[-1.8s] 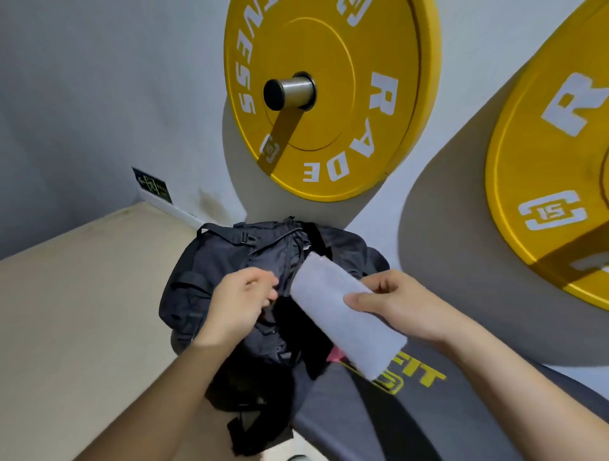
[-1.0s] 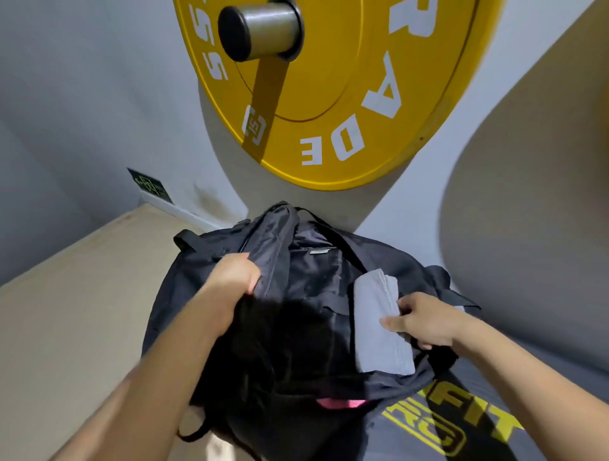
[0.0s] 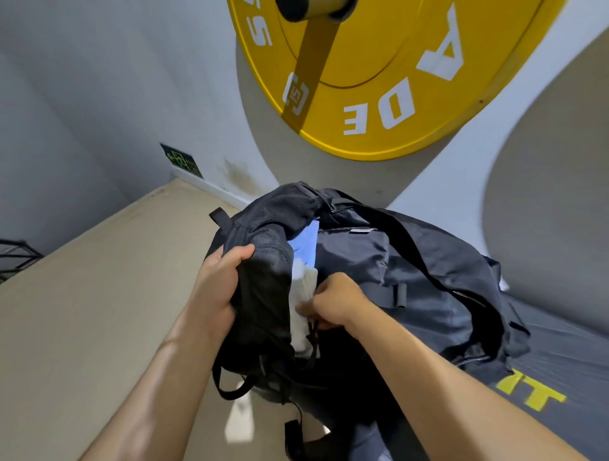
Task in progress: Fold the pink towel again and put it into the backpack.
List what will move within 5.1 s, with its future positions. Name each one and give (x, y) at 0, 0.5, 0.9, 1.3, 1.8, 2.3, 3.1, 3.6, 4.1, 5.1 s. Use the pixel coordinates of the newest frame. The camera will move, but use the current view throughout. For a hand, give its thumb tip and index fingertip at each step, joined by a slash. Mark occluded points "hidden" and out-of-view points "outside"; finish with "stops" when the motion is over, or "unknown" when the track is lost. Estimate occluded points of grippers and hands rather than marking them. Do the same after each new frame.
folded light gray towel: (301, 304) (301, 316) (307, 321) hidden hidden hidden hidden hidden hidden hidden
black backpack: (338, 299) (338, 302) (340, 304) (340, 306) (338, 305) (313, 294) (309, 320) stops
pink towel: (392, 369) (392, 369) (392, 369) (392, 369) (392, 369) (416, 314) outside hidden hidden hidden
left hand: (254, 249)/(262, 240) (252, 265)/(266, 230) (274, 264)/(273, 239) (289, 280)/(289, 247) (429, 342)/(422, 329) (372, 348)/(393, 295) outside unknown
right hand: (295, 313)/(311, 311) (311, 319)/(297, 312) (331, 306)/(317, 302) (447, 306)/(481, 278) (422, 232)/(427, 210) (402, 314)/(419, 279) outside unknown

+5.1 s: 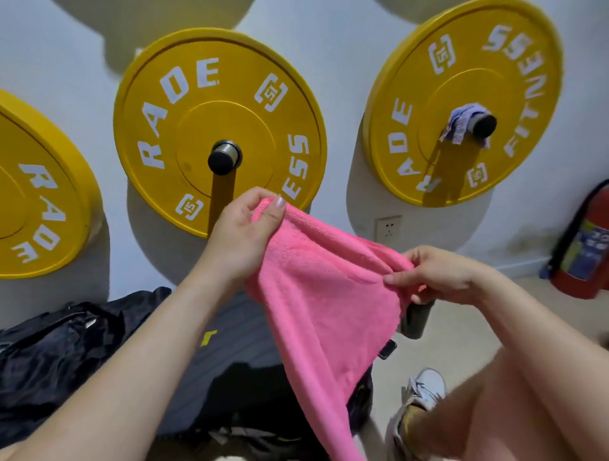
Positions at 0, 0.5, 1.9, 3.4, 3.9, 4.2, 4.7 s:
black backpack: (57, 361) (57, 361) (10, 414) (72, 376) stops
pink towel: (328, 309) (375, 266) (223, 352) (259, 323) (275, 324) (276, 323) (264, 332)
left hand: (287, 198)/(289, 210) (321, 225)/(301, 251) (125, 357)/(143, 336) (267, 292)/(269, 304) (294, 289)/(292, 292) (291, 289)/(296, 285) (341, 308)/(340, 309)
right hand: (385, 287)/(389, 288) (391, 172)/(385, 174) (170, 322)/(176, 327) (327, 282)/(329, 276) (330, 291)/(329, 291) (333, 284)/(332, 284) (338, 281)/(339, 286)

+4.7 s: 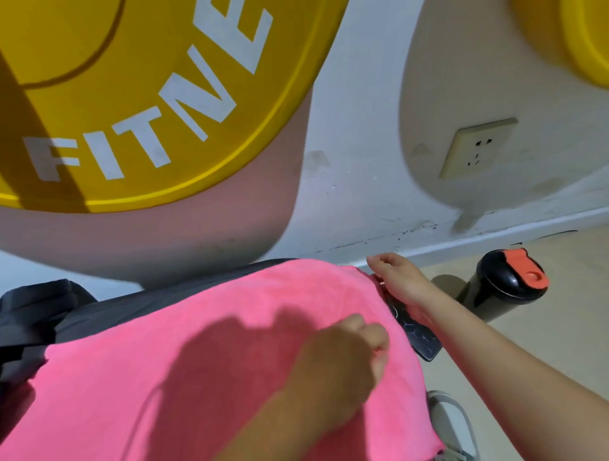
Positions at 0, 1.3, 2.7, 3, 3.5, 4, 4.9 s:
pink towel: (224, 375) (217, 428) outside outside outside (171, 460) outside
left hand: (381, 349)/(378, 343) (476, 443)/outside outside outside outside outside outside
right hand: (364, 259)/(365, 265) (369, 290)/(381, 293) (479, 205)/(425, 236) (307, 231)/(270, 244) (121, 309)/(115, 311) (114, 343)/(113, 340) (106, 321)/(90, 323)

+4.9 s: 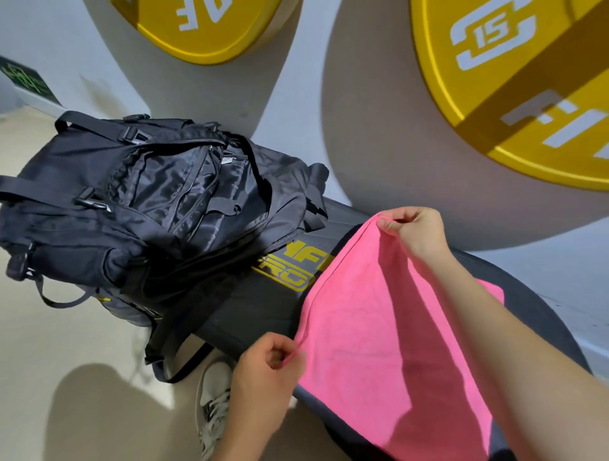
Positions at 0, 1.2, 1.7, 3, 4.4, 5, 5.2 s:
pink towel: (395, 342) (407, 397) (400, 393) (400, 342) (408, 323) (424, 323) (424, 324)
left hand: (304, 351)/(301, 354) (338, 286)/(340, 282) (340, 286)/(345, 274) (352, 230)/(359, 234) (372, 220)/(366, 199) (316, 339)/(310, 348) (317, 333)/(311, 342)
right hand: (377, 223)/(377, 218) (509, 341)/(513, 359) (502, 335)/(508, 344) (505, 290)/(491, 289) (511, 268)/(524, 255) (501, 424)/(527, 450) (503, 433)/outside

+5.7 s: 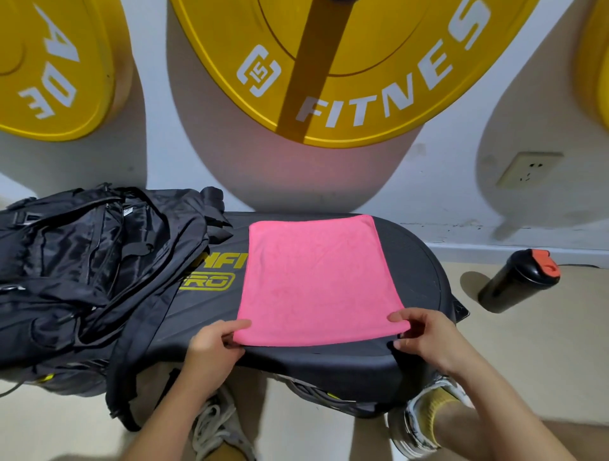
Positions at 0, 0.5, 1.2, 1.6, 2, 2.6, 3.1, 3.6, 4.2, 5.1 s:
pink towel: (319, 282) (319, 301) (309, 276) (307, 276) (305, 275) (312, 276) (317, 273) (312, 266) (313, 299) (308, 294)
left hand: (237, 355)/(253, 327) (248, 355)/(244, 356) (243, 248)/(245, 261) (243, 247)/(235, 241) (303, 273)/(289, 247) (271, 274)/(265, 261) (251, 321)/(269, 299) (264, 305)/(272, 291) (310, 357)/(315, 336) (295, 356)/(306, 334)
right hand: (395, 348)/(387, 328) (410, 334)/(410, 339) (367, 234)/(372, 244) (365, 233)/(372, 244) (345, 238)/(352, 216) (357, 251)/(371, 231) (359, 295)/(349, 283) (376, 268)/(367, 265) (302, 248)/(299, 220) (327, 393)/(313, 317)

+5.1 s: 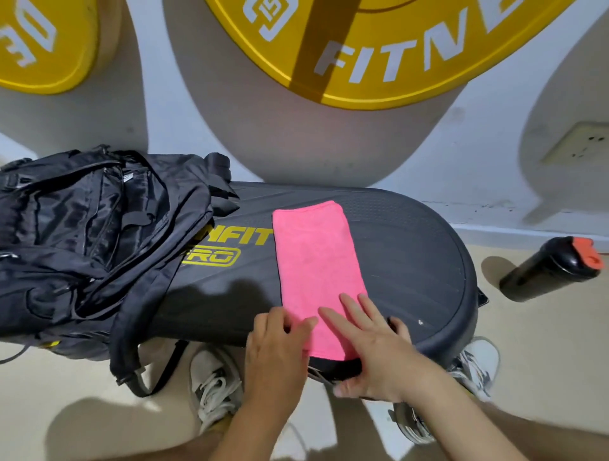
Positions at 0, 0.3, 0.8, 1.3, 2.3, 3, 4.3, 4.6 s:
pink towel: (319, 278) (318, 285) (326, 303) (312, 282) (316, 280) (316, 280) (330, 306) (336, 303)
left hand: (302, 342)/(314, 319) (303, 352)/(321, 329) (306, 305)/(293, 326) (286, 253)/(279, 264) (326, 294)/(314, 264) (301, 331)/(314, 297) (305, 286)/(292, 294) (320, 308)/(328, 288)
right hand: (335, 384)/(323, 302) (367, 362)/(337, 338) (356, 304)/(357, 309) (334, 243)/(339, 250) (328, 268)/(331, 239) (340, 335)/(333, 297) (357, 289)/(365, 303) (353, 288)/(369, 303)

